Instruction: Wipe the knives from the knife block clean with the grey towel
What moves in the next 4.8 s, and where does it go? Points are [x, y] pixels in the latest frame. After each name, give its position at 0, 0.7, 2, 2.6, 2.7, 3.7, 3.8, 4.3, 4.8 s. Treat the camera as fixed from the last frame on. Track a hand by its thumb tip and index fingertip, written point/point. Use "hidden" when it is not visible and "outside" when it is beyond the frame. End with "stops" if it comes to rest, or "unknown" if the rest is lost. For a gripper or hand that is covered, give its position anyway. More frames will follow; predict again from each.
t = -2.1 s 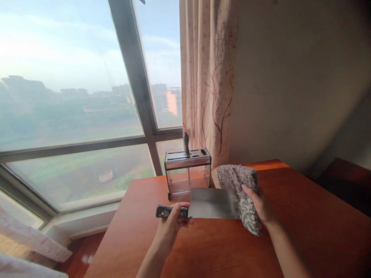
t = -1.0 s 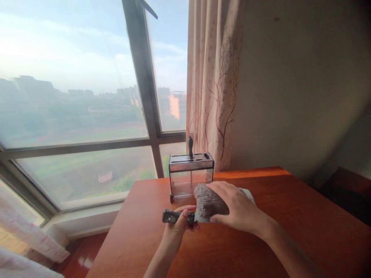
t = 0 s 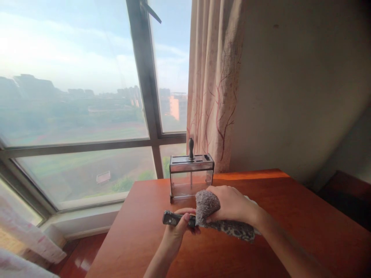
steel cleaver with black handle: [194, 221] [188, 217] [197, 209] [193, 217] [194, 217] [193, 221] [190, 221] [199, 209] [197, 204]
fluffy grey towel: [216, 212] [207, 211] [219, 206] [211, 210] [213, 210] [211, 212] [209, 212] [225, 208] [235, 214]
left hand: [189, 214]/[194, 212] [183, 208]/[190, 217] [180, 206]/[189, 214] [185, 209]/[194, 218] [186, 209]/[194, 219] [188, 211]/[194, 221] [187, 211]/[193, 221] [178, 207]/[185, 214] [177, 205]/[185, 214]
right hand: [208, 224]/[207, 199] [200, 218]/[205, 205] [214, 219]/[213, 195] [205, 221]/[205, 203] [206, 221]/[207, 201] [208, 223]/[205, 202] [204, 223]/[202, 203] [224, 218]/[217, 198] [233, 206]/[229, 193]

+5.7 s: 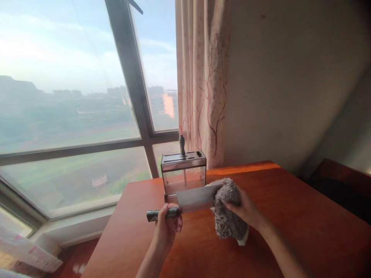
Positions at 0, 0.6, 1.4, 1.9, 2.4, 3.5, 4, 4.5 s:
steel cleaver with black handle: [189, 201] [189, 199] [193, 194] [199, 190] [202, 187] [205, 190] [205, 194] [203, 194]
fluffy grey towel: [228, 210] [228, 210] [213, 212] [219, 199] [202, 210] [205, 209] [206, 214] [215, 210]
left hand: [169, 204]/[178, 213] [171, 204]/[179, 212] [173, 204]/[182, 210] [180, 207]/[188, 205] [185, 210]/[188, 202] [184, 213]/[189, 206] [180, 209]/[187, 201] [176, 205]/[183, 197]
right hand: [224, 202]/[222, 189] [224, 202]/[221, 192] [223, 192]/[220, 190] [236, 189]/[224, 182] [213, 196]/[203, 196] [218, 199]/[209, 193] [212, 221]/[210, 212] [223, 215]/[226, 202]

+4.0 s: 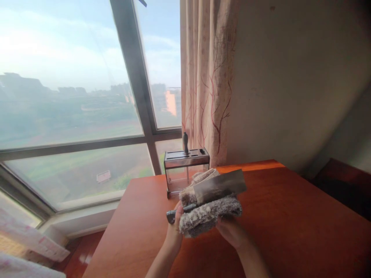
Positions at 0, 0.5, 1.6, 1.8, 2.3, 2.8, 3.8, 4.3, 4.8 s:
fluffy grey towel: [209, 211] [217, 207] [208, 214] [206, 216] [204, 215] [213, 210] [233, 204] stops
left hand: [183, 205]/[189, 198] [178, 201]/[185, 194] [179, 203]/[183, 193] [176, 201]/[181, 193] [175, 201]/[181, 195] [189, 207]/[193, 197] [188, 209]/[195, 201] [185, 206]/[194, 201] [187, 209]/[195, 202]
right hand: [215, 218]/[213, 209] [226, 213]/[228, 200] unknown

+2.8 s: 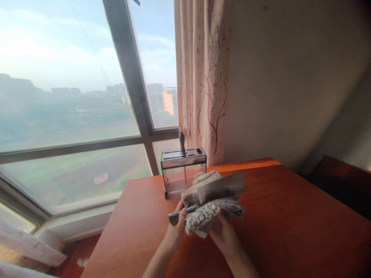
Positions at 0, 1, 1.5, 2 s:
fluffy grey towel: [211, 209] [230, 203] stops
right hand: [216, 211]/[211, 210] [238, 204]/[236, 198] unknown

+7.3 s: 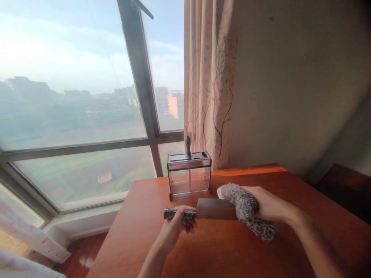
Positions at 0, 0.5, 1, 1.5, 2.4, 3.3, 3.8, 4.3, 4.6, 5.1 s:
steel cleaver with black handle: [206, 209] [201, 217] [203, 207] [201, 218] [194, 212] [197, 215] [190, 219] [201, 207] [201, 212] [201, 208]
fluffy grey towel: [232, 205] [219, 210] [233, 202] [217, 210] [212, 202] [214, 213] [207, 210] [225, 206] [221, 209] [224, 204]

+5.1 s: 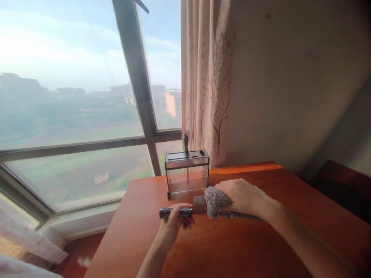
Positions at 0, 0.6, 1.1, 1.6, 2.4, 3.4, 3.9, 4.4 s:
steel cleaver with black handle: [199, 206] [197, 214] [202, 205] [197, 196] [201, 191] [201, 197] [201, 195] [183, 208]
fluffy grey towel: [221, 202] [214, 207] [241, 205] [230, 208] [220, 206] [226, 202] [227, 194] [209, 201]
left hand: [181, 205]/[191, 207] [187, 207]/[196, 211] [179, 203]/[190, 207] [174, 200]/[184, 202] [182, 202]/[190, 201] [183, 202]/[190, 203] [180, 200]/[190, 202] [179, 200]/[187, 200]
right hand: [218, 209]/[219, 199] [209, 217]/[208, 200] [234, 210]/[226, 194] [231, 195]/[229, 192] [238, 194]/[224, 188] [239, 193]/[225, 187] [224, 210]/[227, 186] [205, 217]/[190, 202]

